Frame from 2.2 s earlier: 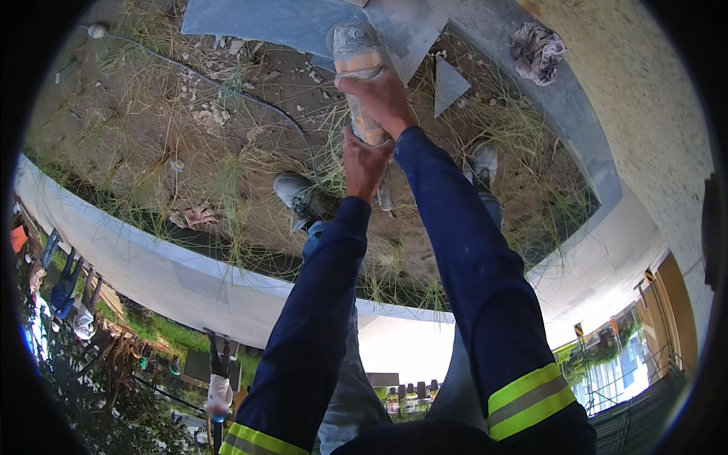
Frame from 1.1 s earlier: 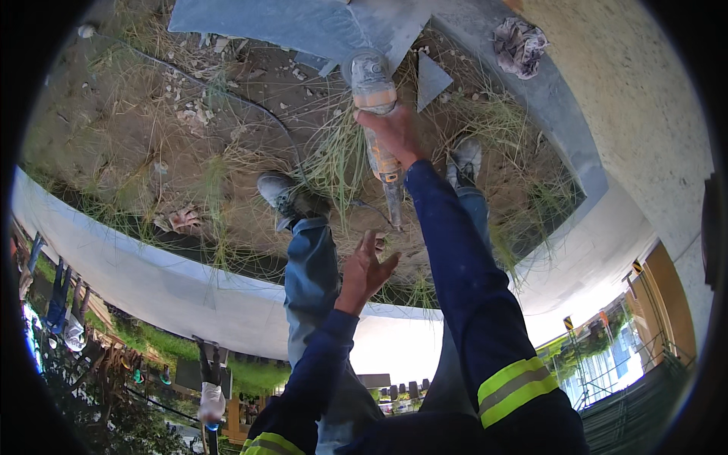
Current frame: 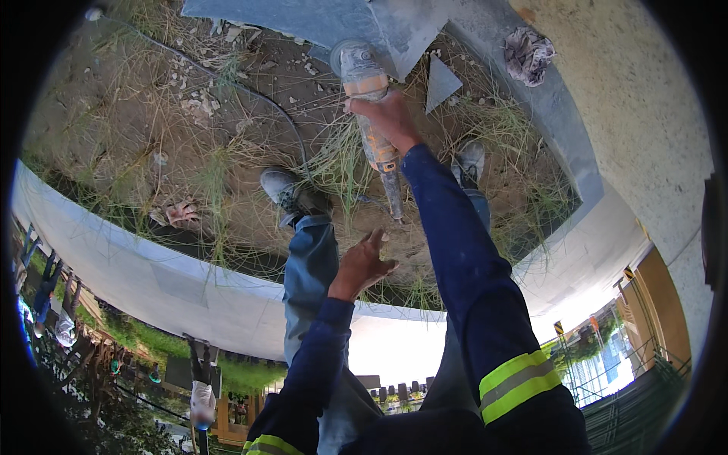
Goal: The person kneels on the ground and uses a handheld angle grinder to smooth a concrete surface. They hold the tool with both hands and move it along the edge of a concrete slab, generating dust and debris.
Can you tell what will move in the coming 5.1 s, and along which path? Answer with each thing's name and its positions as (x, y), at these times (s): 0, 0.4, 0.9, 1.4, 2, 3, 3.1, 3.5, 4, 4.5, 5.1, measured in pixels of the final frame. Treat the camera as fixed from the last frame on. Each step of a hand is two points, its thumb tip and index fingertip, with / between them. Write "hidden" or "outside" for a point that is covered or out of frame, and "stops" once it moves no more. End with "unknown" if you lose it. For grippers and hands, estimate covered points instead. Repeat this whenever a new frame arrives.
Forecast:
dusty orange and gray angle grinder: (370, 102) (374, 100) (403, 114) (421, 107) (418, 107) (414, 115) (416, 122) (408, 129) (413, 122) (422, 127) (418, 120)
right hand: (346, 103)/(353, 97) (352, 101)/(358, 94) (383, 110)/(391, 103) (398, 104)/(409, 93) (397, 104)/(407, 93) (397, 115)/(408, 105) (399, 122)/(410, 112) (390, 134)/(402, 122) (396, 127)/(404, 120) (401, 129)/(409, 121) (400, 123)/(407, 116)

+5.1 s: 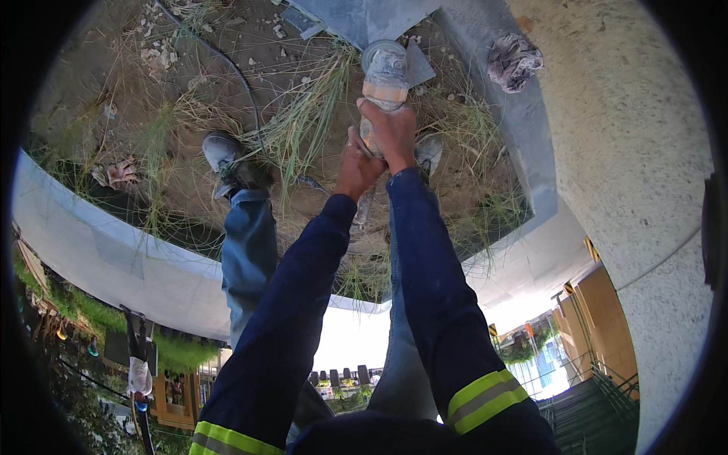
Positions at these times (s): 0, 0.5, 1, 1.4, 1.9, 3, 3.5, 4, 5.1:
dusty orange and gray angle grinder: (382, 104) (377, 99) (370, 99) (309, 77) (330, 81) (358, 105) (358, 95) (364, 93) (367, 92)
left hand: (395, 154)/(364, 129) (391, 151)/(358, 126) (382, 152)/(348, 123) (306, 135)/(310, 127) (304, 129)/(305, 123) (357, 158)/(323, 124) (365, 149)/(327, 118) (371, 150)/(336, 122) (374, 148)/(337, 119)
right hand: (362, 103)/(371, 97) (357, 100)/(367, 96) (353, 97)/(365, 93) (311, 90)/(333, 87) (323, 94)/(353, 86) (341, 100)/(347, 96) (341, 91)/(356, 89) stops

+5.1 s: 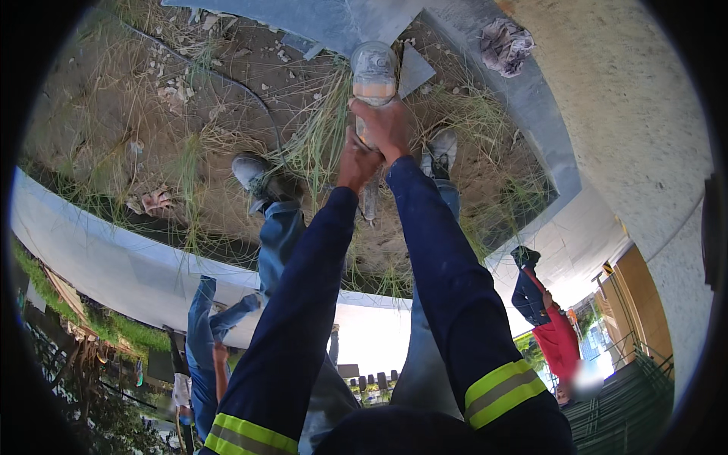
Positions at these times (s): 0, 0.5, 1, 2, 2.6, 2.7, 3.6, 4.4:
dusty orange and gray angle grinder: (373, 100) (380, 93) (385, 91) (379, 106) (384, 104) (384, 94) (393, 113) (395, 113)
left hand: (389, 150)/(351, 129) (391, 147)/(362, 127) (398, 144)/(364, 124) (403, 150)/(359, 128) (407, 147)/(373, 124) (406, 145)/(371, 123) (411, 158)/(380, 138) (413, 156)/(384, 136)
right hand: (353, 103)/(362, 100) (357, 94)/(370, 88) (364, 91)/(372, 87) (363, 109)/(376, 102) (367, 105)/(376, 99) (367, 99)/(377, 92) (377, 114)/(385, 109) (376, 117)/(382, 113)

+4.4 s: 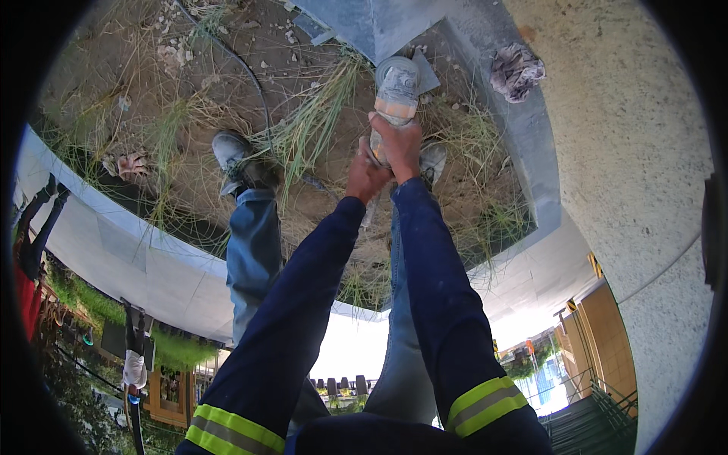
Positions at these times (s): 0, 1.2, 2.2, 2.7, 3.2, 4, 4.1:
dusty orange and gray angle grinder: (391, 116) (384, 118) (383, 112) (376, 80) (368, 75) (367, 94) (367, 88)
left hand: (401, 163)/(375, 138) (400, 166)/(370, 139) (397, 158)/(370, 132) (391, 131)/(366, 112) (388, 129)/(353, 110) (383, 146)/(347, 125) (385, 143)/(349, 122)
right hand: (371, 116)/(378, 113) (368, 116)/(378, 111) (364, 111)/(378, 106) (355, 80)/(368, 77) (347, 74)/(357, 73) (341, 89)/(351, 88) (344, 86)/(353, 85)

